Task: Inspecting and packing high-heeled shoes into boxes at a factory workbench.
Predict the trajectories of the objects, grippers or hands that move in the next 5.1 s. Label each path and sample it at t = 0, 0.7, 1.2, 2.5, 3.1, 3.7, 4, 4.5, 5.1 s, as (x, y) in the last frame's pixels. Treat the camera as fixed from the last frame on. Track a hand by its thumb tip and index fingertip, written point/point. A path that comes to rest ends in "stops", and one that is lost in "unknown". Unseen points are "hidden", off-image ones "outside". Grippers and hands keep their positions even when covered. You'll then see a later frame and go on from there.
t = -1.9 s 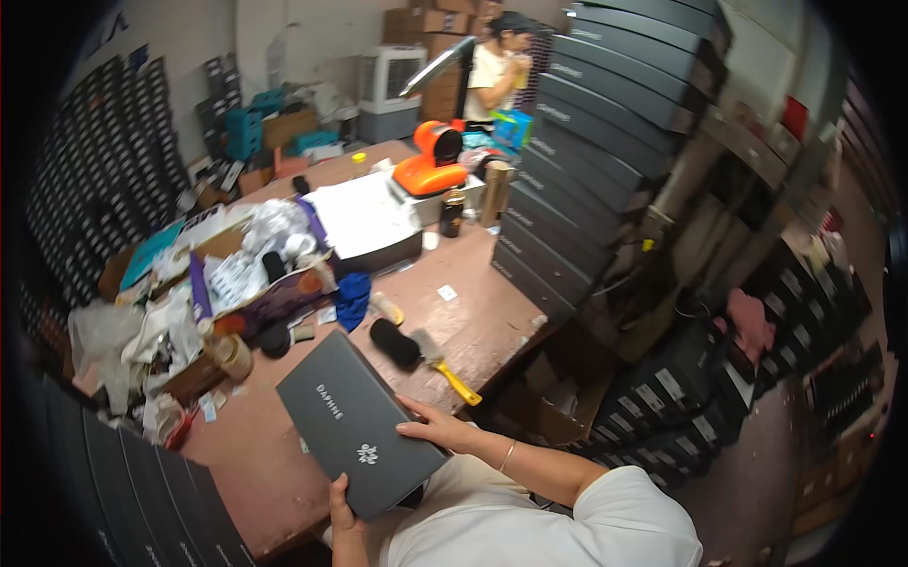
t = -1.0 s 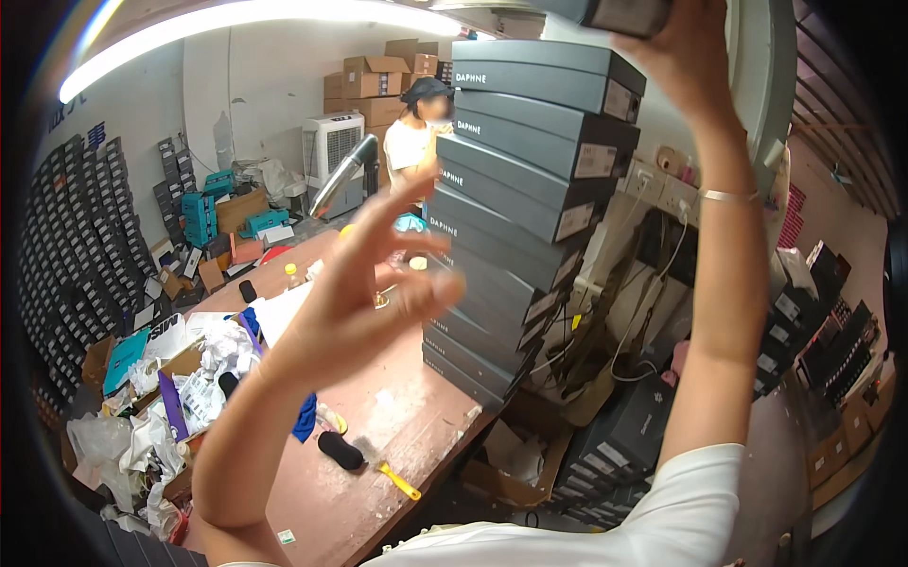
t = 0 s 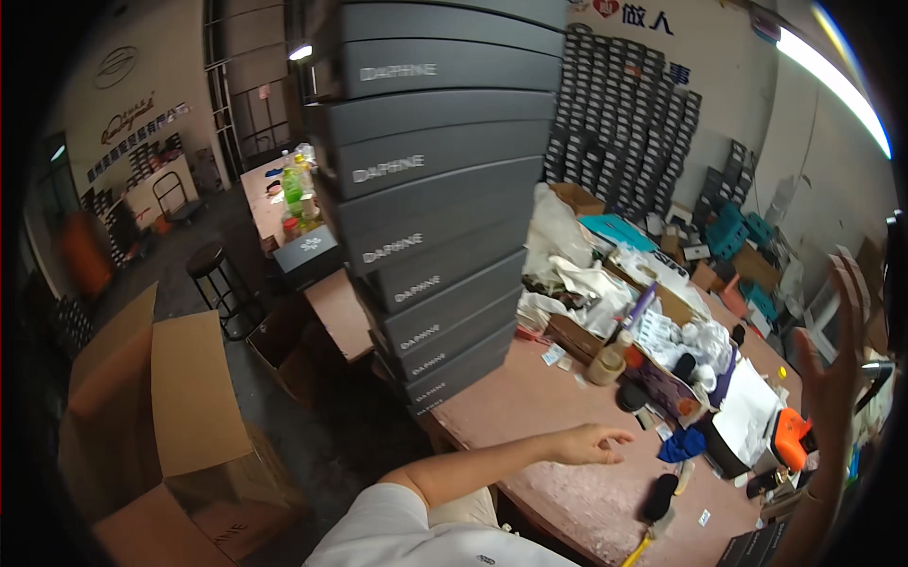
dark gray shoebox lid: hidden hidden hidden (597, 486) (622, 486) (536, 416) stops
dark gray shoebox base: hidden hidden hidden (564, 517) (571, 531) (624, 479) stops
black high-heeled shoe: hidden hidden hidden hidden hidden (598, 487) (584, 480) (566, 464) (584, 468)
white translucent shoe bag: hidden hidden hidden hidden hidden (602, 478) (587, 476) (567, 462) (565, 478)
left hand: (618, 461)/(630, 439) (513, 438)/(514, 427) (514, 437)/(513, 428) (547, 465)/(554, 470) (559, 468)/(564, 472) (502, 406)/(507, 383) (577, 470)/(579, 439) (547, 435)/(563, 441) (535, 453)/(546, 437)

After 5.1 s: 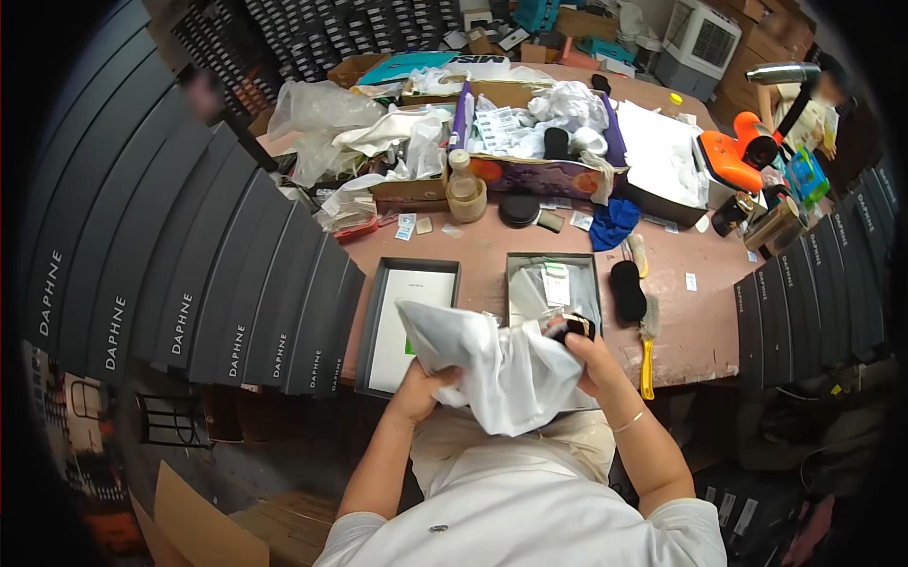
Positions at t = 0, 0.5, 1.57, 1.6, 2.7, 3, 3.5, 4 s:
black high-heeled shoe: (504, 343) (530, 344) (497, 378) (492, 377) (485, 360) (478, 360) (473, 384) (459, 378)
white translucent shoe bag: (494, 366) (501, 351) (389, 325) stops
crumpled white paper wad: hidden hidden (500, 358) (501, 359) (558, 354) stops
left hand: (444, 360)/(444, 332) (421, 316)/(460, 284) (457, 346)/(501, 343) (449, 346)/(493, 343) (444, 357)/(476, 351) (443, 333)/(467, 324) (432, 341)/(455, 344) (432, 325)/(475, 335)
right hand: (565, 343)/(551, 325) (586, 377)/(587, 343) (509, 368)/(517, 343) (513, 372)/(522, 347) (468, 375)/(483, 349) (441, 372)/(465, 365) (433, 381)/(453, 376) (522, 366)/(515, 355)

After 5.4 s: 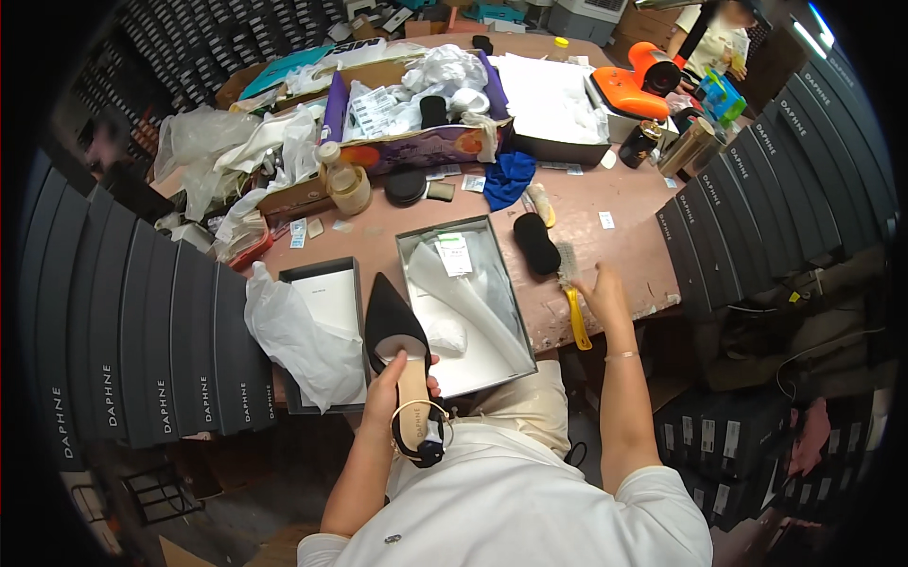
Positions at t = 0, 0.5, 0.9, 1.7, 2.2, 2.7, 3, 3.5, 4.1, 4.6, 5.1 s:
black high-heeled shoe: (406, 369) (454, 371) (422, 376) (398, 365) (398, 374) (303, 334) stops
black high-heeled shoe: hidden hidden hidden hidden hidden (468, 288) (461, 281) (495, 309) (376, 306) (520, 305) (457, 312)
white translucent shoe bag: (472, 301) (472, 301) (472, 301) (472, 301) (472, 301) (472, 301) (449, 280) (464, 294) (369, 293) (412, 326) (459, 277)
yellow-handled brush: (573, 295) (500, 290) (560, 231) (582, 281) stops
crumpled white paper wad: (445, 337) (445, 337) (445, 337) (396, 357) (387, 346) (302, 313) stops
left hand: (403, 350)/(435, 359) (458, 350)/(475, 357) (421, 362)/(443, 368) (350, 345)/(400, 337) (368, 356)/(416, 359) (453, 311)/(450, 288) (472, 340)/(461, 333) (462, 339)/(459, 324) (375, 343)/(407, 334) (322, 334)/(336, 335) (412, 290)/(460, 288)
right hand: (574, 283)/(588, 275) (568, 270)/(563, 241) (563, 269)/(558, 254) (413, 362)/(404, 339) (384, 362)/(374, 300) (456, 359)/(445, 329) (488, 297)/(475, 253) (504, 295)/(492, 267) (436, 395)/(441, 386) (558, 255)/(545, 251) (544, 338)/(515, 318)

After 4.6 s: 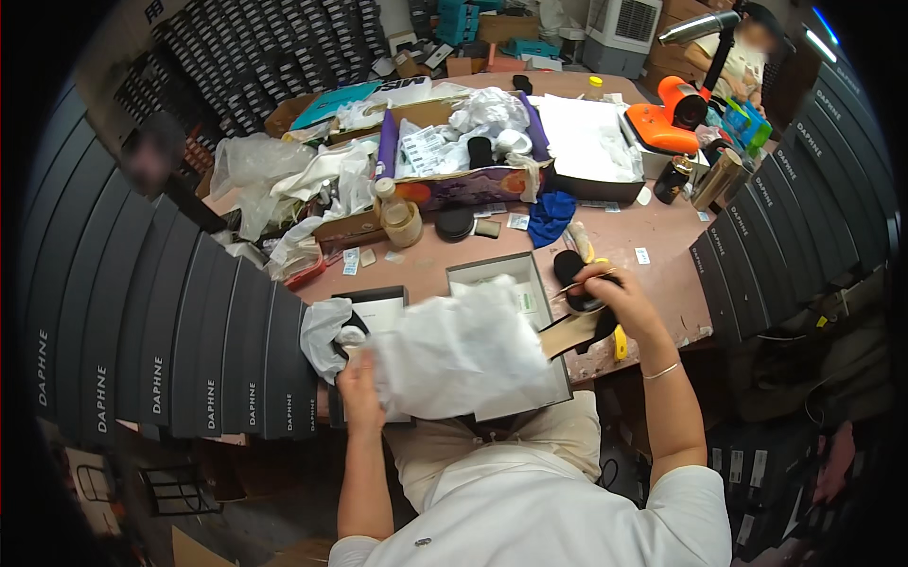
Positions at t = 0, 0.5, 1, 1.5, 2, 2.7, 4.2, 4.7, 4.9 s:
black high-heeled shoe: (556, 333) (499, 339) (448, 372) (460, 385) (458, 372) (432, 403) (440, 394) stops
white translucent shoe bag: (457, 352) (495, 304) stops
white oval shoe insert: hidden hidden (437, 350) (446, 364) (484, 343) (484, 343) (480, 340) (444, 386) (443, 388)
left hand: (371, 356)/(383, 359) (457, 319)/(502, 319) (407, 356)/(456, 354) (417, 369)/(456, 362) (416, 370)/(446, 356) (394, 350)/(403, 341) (392, 369)/(438, 363) (411, 373)/(445, 368) (410, 372)/(441, 367)
right hand: (591, 288)/(580, 284) (577, 363)/(551, 345) (504, 322)/(500, 304) (465, 376)/(465, 370) (420, 384)/(433, 355) (389, 396)/(403, 388) (482, 352)/(489, 341) (466, 413)/(455, 403) (467, 418)/(459, 409)

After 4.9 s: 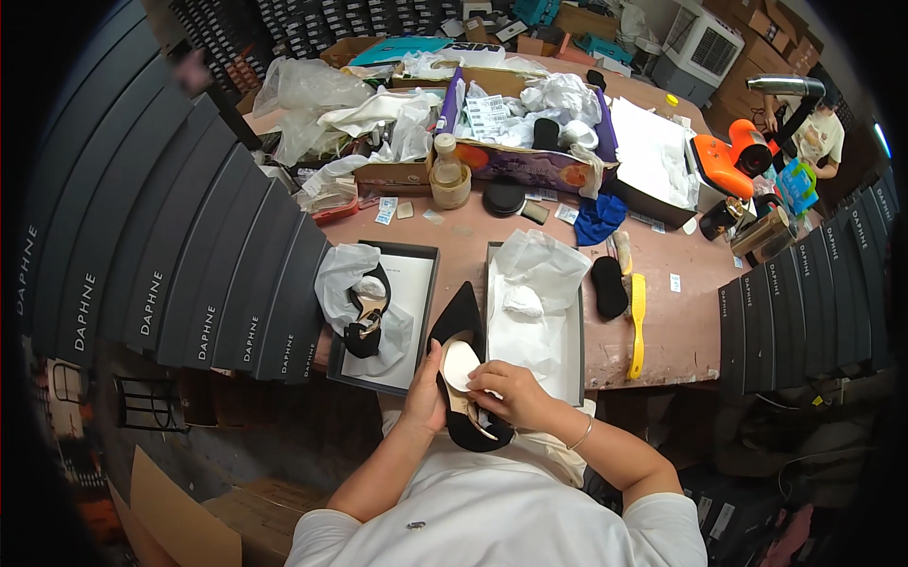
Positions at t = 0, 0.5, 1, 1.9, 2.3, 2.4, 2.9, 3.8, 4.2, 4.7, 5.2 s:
black high-heeled shoe: (367, 312) (367, 312) (367, 312) (367, 312) (367, 312) (367, 312) (367, 312) (423, 304) (405, 240) (450, 372) (446, 367)
black high-heeled shoe: (465, 369) (466, 365) (473, 375) (461, 361) (475, 376) (474, 378) (541, 340) (531, 319) (563, 268) (507, 374) (503, 371)
crumpled white paper wad: (522, 301) (522, 301) (522, 301) (516, 301) (481, 351) (482, 354) (548, 313) hidden hidden hidden hidden
white oval shoe insert: (460, 364) (485, 337) (474, 357) (458, 342) hidden hidden hidden hidden hidden hidden hidden
left hand: (430, 340)/(461, 342) (431, 337)/(469, 337) (439, 347)/(474, 347) (438, 345)/(467, 348) (436, 348)/(486, 369) (431, 350)/(493, 373) (377, 318)/(383, 300) (411, 317)/(414, 298) (405, 263)/(401, 260) (448, 364)/(462, 353) (443, 368)/(461, 359)
right hand: (477, 401)/(472, 390) (495, 373)/(492, 358) (482, 397)/(480, 390) (509, 333)/(512, 308) (471, 365)/(490, 290) (472, 365)/(495, 287) (542, 318)/(555, 256) (541, 338)/(525, 326) (552, 304)/(564, 296) (523, 339)/(493, 352) (522, 347)/(490, 362)

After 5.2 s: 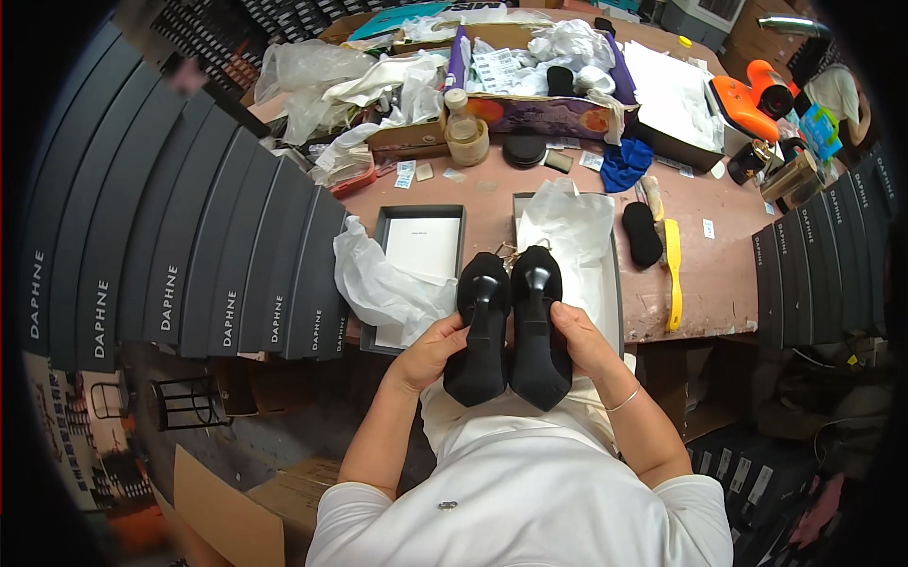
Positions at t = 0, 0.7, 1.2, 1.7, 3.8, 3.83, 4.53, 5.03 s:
black high-heeled shoe: (480, 327) (438, 281) (427, 266) stops
black high-heeled shoe: (538, 327) (520, 307) (508, 318) (505, 316) (568, 358) (565, 352) (520, 249) (543, 269)
white translucent shoe bag: (570, 238) (570, 238) (570, 238) (570, 238) (551, 197) (554, 194) (524, 247) (547, 281)
left hand: (475, 329)/(494, 318) (434, 297)/(435, 288) (516, 309)/(500, 247) (435, 314)/(442, 286) (513, 272)/(544, 254) (515, 282)/(547, 263) (550, 371)/(579, 357) (549, 414)/(578, 408)
right hand: (556, 301)/(524, 319) (536, 310)/(528, 329) (524, 322)/(508, 333) (518, 334)/(505, 337) (608, 411)/(556, 354) (598, 388)/(555, 334) (527, 275)/(518, 245) (520, 286)/(511, 258)

